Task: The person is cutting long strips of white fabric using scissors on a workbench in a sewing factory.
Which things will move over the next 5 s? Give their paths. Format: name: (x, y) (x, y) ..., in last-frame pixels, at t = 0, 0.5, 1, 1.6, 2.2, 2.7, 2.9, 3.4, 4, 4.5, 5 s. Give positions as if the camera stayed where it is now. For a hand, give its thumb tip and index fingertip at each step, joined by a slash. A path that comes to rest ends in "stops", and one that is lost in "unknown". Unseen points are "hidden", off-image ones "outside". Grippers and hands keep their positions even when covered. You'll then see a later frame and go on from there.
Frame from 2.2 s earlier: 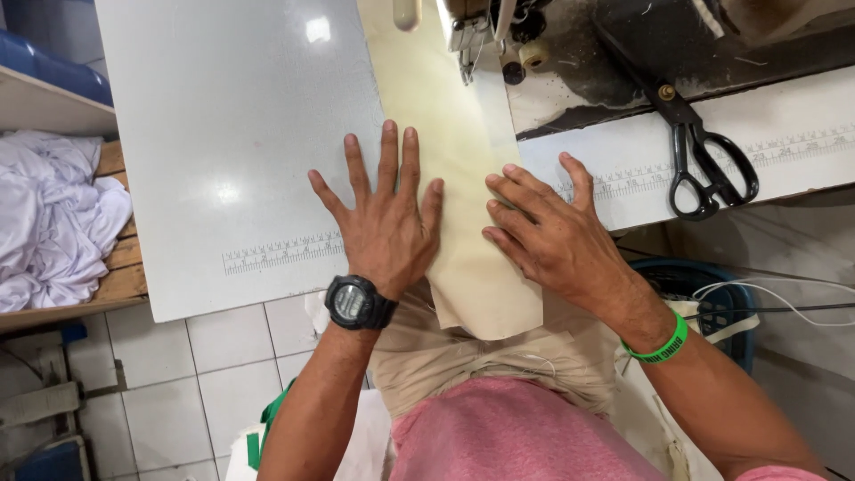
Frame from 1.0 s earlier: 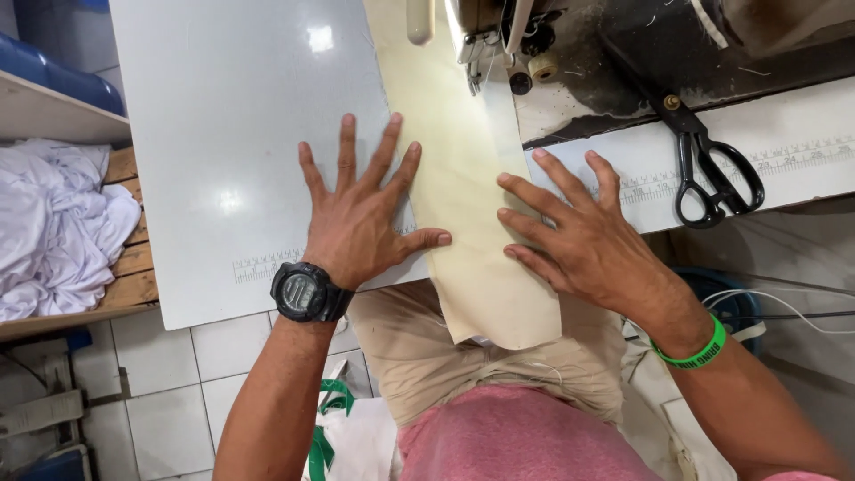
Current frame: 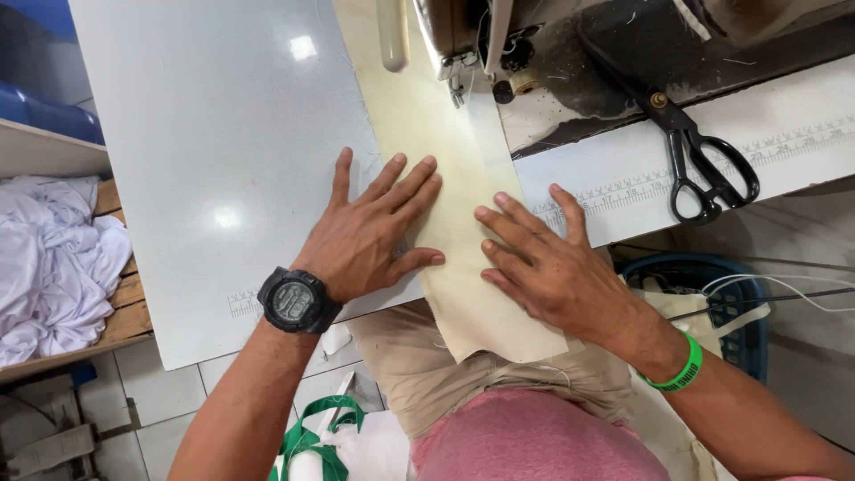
long cream and white fabric strip: (438, 154) (443, 150) (442, 137) (446, 130) (438, 121) (427, 161) (429, 155) (436, 140) (436, 153) stops
left hand: (443, 258)/(439, 176) (442, 260)/(455, 185) (443, 255)/(454, 173) (432, 224)/(443, 145) (420, 180)/(430, 104) (446, 244)/(407, 187) (444, 252)/(416, 192) (440, 205)/(420, 207) (452, 235)/(423, 177) (448, 281)/(424, 200) (445, 281)/(431, 201)
right hand: (483, 270)/(486, 248) (487, 268)/(489, 257) (479, 266)/(491, 251) (472, 237)/(481, 220) (461, 200)/(469, 183) (457, 220)/(462, 188) (467, 229)/(463, 178) (462, 243)/(458, 209) (491, 257)/(481, 235) (503, 263)/(494, 246) (500, 288)/(503, 266)

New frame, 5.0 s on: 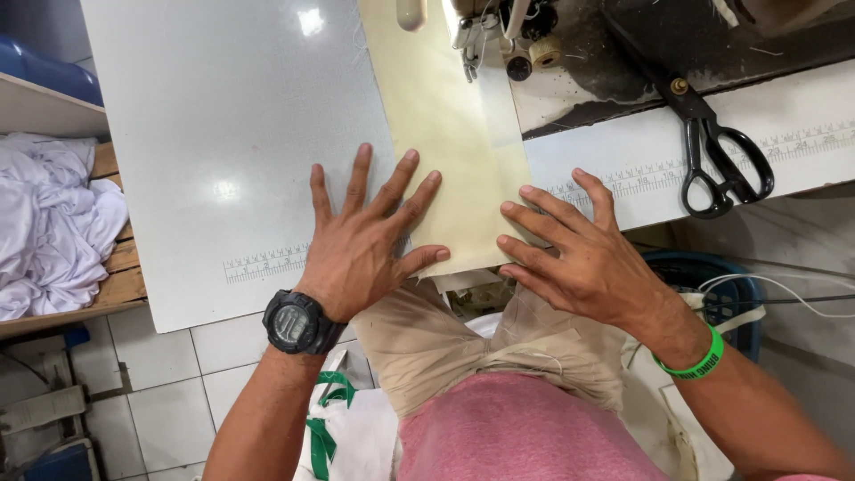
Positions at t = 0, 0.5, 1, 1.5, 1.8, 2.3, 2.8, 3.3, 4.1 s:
long cream and white fabric strip: (445, 118) (446, 129) (444, 106) (442, 88) (439, 75) (430, 59) (406, 42) stops
left hand: (446, 258)/(437, 175) (445, 261)/(442, 183) (446, 257)/(442, 176) (441, 230)/(439, 153) (433, 207)/(430, 129) (423, 165)/(419, 90) (391, 139)/(440, 115) (498, 197)/(459, 102) (485, 176)/(467, 105)
right hand: (502, 268)/(506, 245) (507, 280)/(505, 247) (508, 278)/(507, 241) (503, 254)/(506, 218) (495, 236)/(499, 199) (485, 200)/(495, 158) (479, 173)/(492, 125) (482, 170)/(482, 121) (479, 159)/(476, 107)

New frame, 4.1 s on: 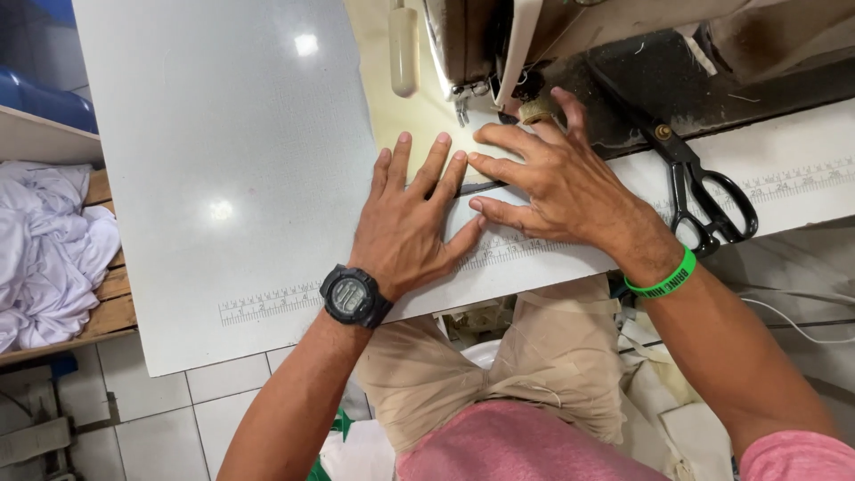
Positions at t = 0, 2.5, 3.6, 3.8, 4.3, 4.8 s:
long cream and white fabric strip: (401, 100) outside (236, 250) (232, 250) (234, 251) (302, 237)
large black tailor scissors: (671, 146) (671, 146) (578, 289) (577, 289) (574, 314) (625, 207)
left hand: (480, 222)/(462, 156) (293, 34)/(264, 8) (390, 333)/(379, 333) (387, 333)/(376, 332) (386, 349)/(374, 347) (354, 234)/(294, 172)
right hand: (475, 207)/(471, 158) (799, 138)/(828, 107) (471, 311)/(480, 285) (474, 312)/(489, 286) (450, 287)/(449, 253) (571, 194)/(528, 170)

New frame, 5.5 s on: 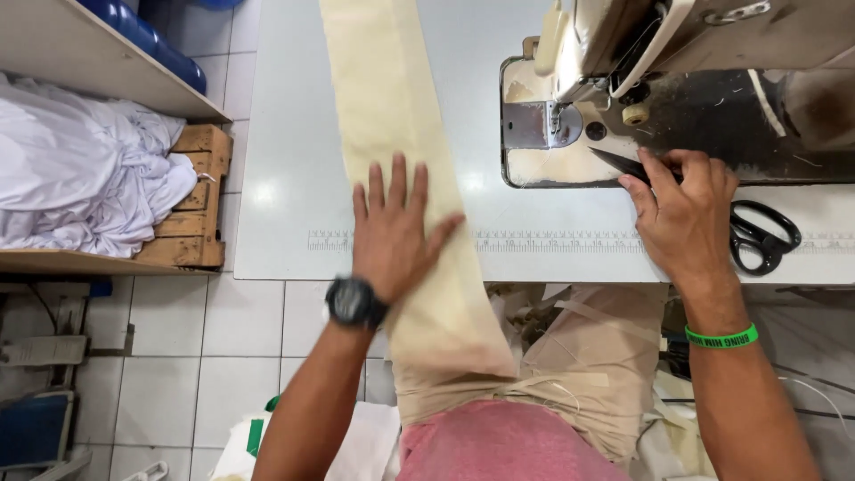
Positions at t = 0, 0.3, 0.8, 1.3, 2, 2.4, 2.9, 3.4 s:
long cream and white fabric strip: (397, 147) (391, 173) (392, 212) (391, 199) (233, 187) (48, 200) (410, 200) (477, 232)
left hand: (459, 219)/(421, 164) (445, 194)/(397, 174) (355, 67)/(338, 16) (329, 65)/(314, 20) (56, 102)/(56, 79) (246, 360)/(244, 335) (505, 357)/(509, 357) (351, 71)/(345, 41)
right hand: (623, 181)/(643, 152) (624, 172)/(650, 147) (468, 353)/(484, 289) (474, 382)/(469, 379) (430, 317)/(424, 323) unknown

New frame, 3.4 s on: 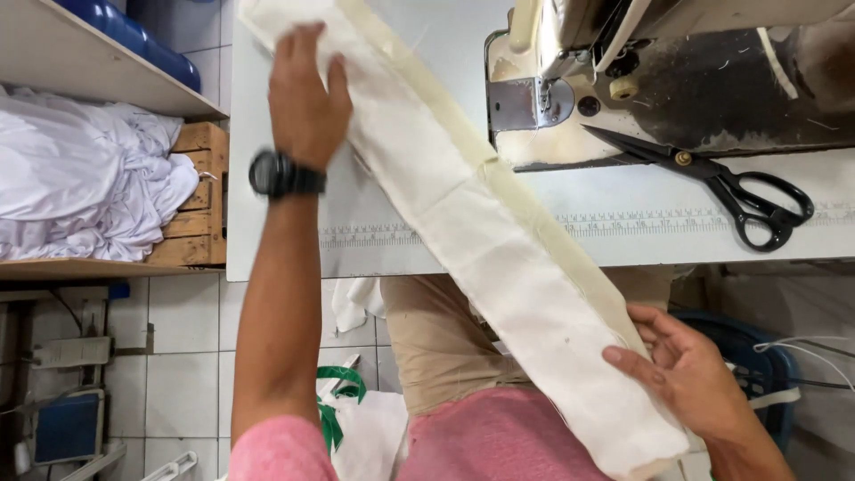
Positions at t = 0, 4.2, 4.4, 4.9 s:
long cream and white fabric strip: (474, 220) (444, 141) (444, 138) (461, 153)
left hand: (333, 59)/(324, 27) outside outside outside

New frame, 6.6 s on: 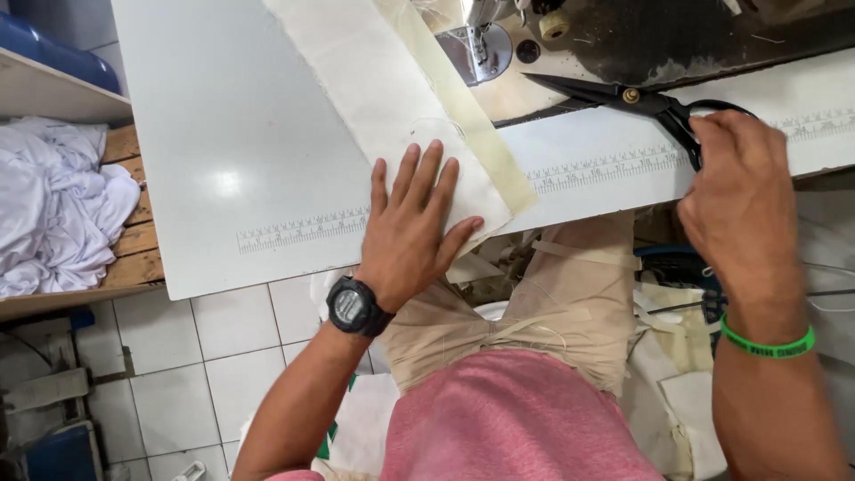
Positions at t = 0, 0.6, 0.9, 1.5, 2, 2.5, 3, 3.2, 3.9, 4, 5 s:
long cream and white fabric strip: (394, 87) (400, 114) (404, 107) (411, 108) (425, 121) (431, 133) (434, 139) (441, 139) (442, 138) (443, 139) (425, 120)
large black tailor scissors: (647, 102) (609, 254) (609, 338) (570, 299) (554, 277) (543, 251) (558, 281) (543, 254) (539, 238) (539, 237) (577, 303)
left hand: (476, 219)/(451, 164) (467, 241)/(467, 227) (470, 236)/(468, 223) (479, 240)/(477, 223) (488, 257)/(492, 244) (480, 272)/(497, 258) (496, 298)/(507, 285) (507, 308)/(519, 295) (522, 330)/(532, 319) (524, 332)/(534, 321) (476, 233)/(425, 136)
right hand: (721, 170)/(699, 117) (648, 306)/(633, 267) (652, 387)/(626, 361) (597, 357)/(588, 329) (570, 343)/(568, 304) (576, 309)/(555, 290) (598, 337)/(568, 311) (550, 321)/(555, 289) (544, 303)/(551, 279) (540, 301)/(549, 277) (628, 361)/(595, 331)

